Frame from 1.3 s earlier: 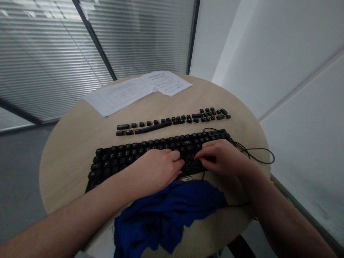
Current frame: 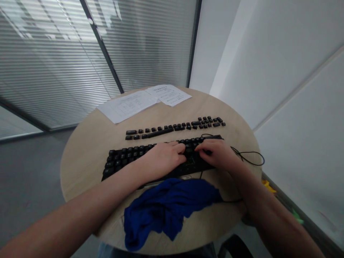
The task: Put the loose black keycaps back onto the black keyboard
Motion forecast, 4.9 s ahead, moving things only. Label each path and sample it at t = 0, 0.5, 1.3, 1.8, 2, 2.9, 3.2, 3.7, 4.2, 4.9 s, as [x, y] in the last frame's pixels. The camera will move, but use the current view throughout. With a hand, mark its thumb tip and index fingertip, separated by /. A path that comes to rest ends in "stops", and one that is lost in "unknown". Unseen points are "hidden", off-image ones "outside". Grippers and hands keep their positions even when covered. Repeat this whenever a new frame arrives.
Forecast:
left hand: [180, 161]/[181, 162] [189, 154]/[184, 161] [194, 153]/[189, 158] [197, 156]/[191, 160] [193, 157]/[190, 160] [181, 146]/[178, 150] [136, 146]/[141, 145] [147, 150]/[152, 147] [165, 168]/[168, 148] [166, 170]/[169, 149]
right hand: [201, 151]/[195, 151] [201, 149]/[196, 150] [206, 142]/[200, 141] [208, 141]/[202, 139] [207, 141]/[201, 140] [200, 152]/[195, 152] [196, 161]/[193, 162] [198, 159]/[197, 160] [195, 162]/[187, 165] [195, 163]/[188, 165]

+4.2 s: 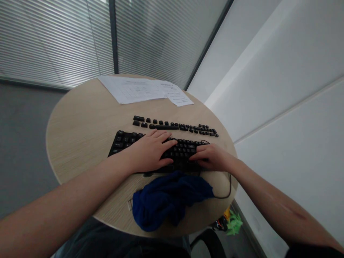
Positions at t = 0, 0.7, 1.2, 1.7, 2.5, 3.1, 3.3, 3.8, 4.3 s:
left hand: [172, 160]/[176, 143] [172, 162]/[177, 144] [172, 163]/[176, 144] [172, 157]/[175, 140] [171, 142]/[172, 130] [170, 144]/[171, 132] [169, 146]/[171, 137] [169, 147]/[171, 140] [171, 147]/[170, 140]
right hand: [198, 161]/[190, 162] [197, 161]/[190, 163] [193, 156]/[192, 156] [208, 146]/[204, 146] [206, 148]/[201, 142] [199, 150]/[198, 144] [196, 155]/[194, 152] [193, 157]/[191, 157] [194, 159]/[190, 159]

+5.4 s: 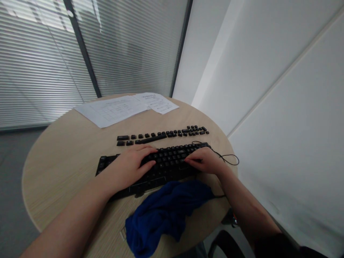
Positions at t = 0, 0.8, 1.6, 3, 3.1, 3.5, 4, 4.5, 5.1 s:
small black keycap: [189, 128] [189, 128] [189, 128] [188, 128] [188, 127] [190, 122] [207, 154] [205, 155] [204, 157]
left hand: [156, 161]/[158, 153] [177, 180]/[182, 164] [178, 174]/[182, 160] [186, 179]/[186, 164] [186, 179]/[186, 164] [184, 178]/[185, 163] [182, 175]/[184, 158] [181, 172]/[181, 153] [181, 172]/[180, 154]
right hand: [188, 161]/[186, 163] [187, 157]/[180, 141] [188, 153]/[181, 139] [191, 128]/[188, 125] [191, 128]/[188, 126] [192, 125]/[190, 122] [209, 156]/[207, 155] [209, 157]/[205, 156] [209, 160]/[206, 160]

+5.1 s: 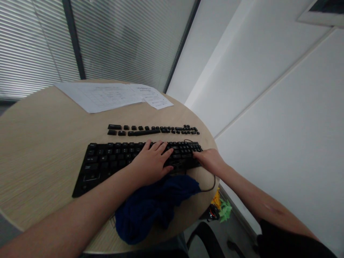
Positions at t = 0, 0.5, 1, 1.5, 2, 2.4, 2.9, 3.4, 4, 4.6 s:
small black keycap: [185, 126] [185, 126] [185, 126] [185, 126] [187, 119] [200, 138] [200, 150] [199, 151] [197, 153] hidden
left hand: [172, 166]/[173, 150] [171, 164]/[172, 149] [170, 162]/[170, 146] [169, 161]/[166, 145] [169, 161]/[166, 146] [169, 157]/[166, 141] [166, 156]/[163, 141] stops
right hand: [198, 158]/[195, 158] [206, 156]/[196, 153] [196, 131]/[191, 129] [187, 126]/[186, 124] [189, 122]/[188, 120] [202, 139]/[200, 138] [202, 153]/[199, 151] [200, 154]/[197, 152] [199, 155]/[198, 158] [192, 124]/[192, 124]

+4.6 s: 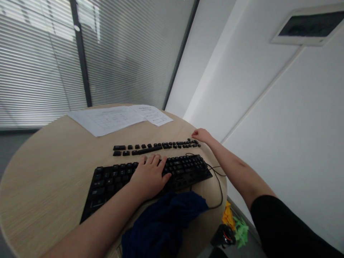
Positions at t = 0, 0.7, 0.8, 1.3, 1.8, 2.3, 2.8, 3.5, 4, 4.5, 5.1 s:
small black keycap: [189, 140] [190, 135] [195, 138] [206, 163] [205, 164] stops
right hand: [193, 137]/[193, 137] [191, 136]/[192, 135] [196, 138]/[196, 138] [207, 165]/[206, 165] [205, 166]/[204, 166] [206, 168]/[205, 166] [206, 168]/[204, 165] [207, 169]/[205, 167] stops

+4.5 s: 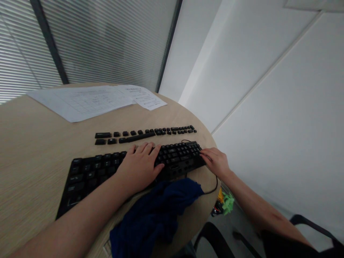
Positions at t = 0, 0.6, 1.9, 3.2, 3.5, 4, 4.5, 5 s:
wide black keycap: [103, 135] [103, 135] [103, 135] [104, 141] [104, 141] [102, 141] [100, 141] [77, 132]
left hand: [162, 163]/[159, 146] [162, 162]/[159, 146] [161, 163]/[158, 147] [99, 138]/[103, 136] [99, 138]/[104, 137] [99, 140]/[103, 138] [98, 142]/[102, 140] [72, 137]/[78, 132]
right hand: [202, 155]/[200, 153] [203, 155]/[199, 155] [202, 161]/[192, 155] [192, 161]/[187, 158] [156, 188]/[145, 192] [151, 204]/[138, 210] [157, 204]/[142, 211] [153, 195]/[143, 202]

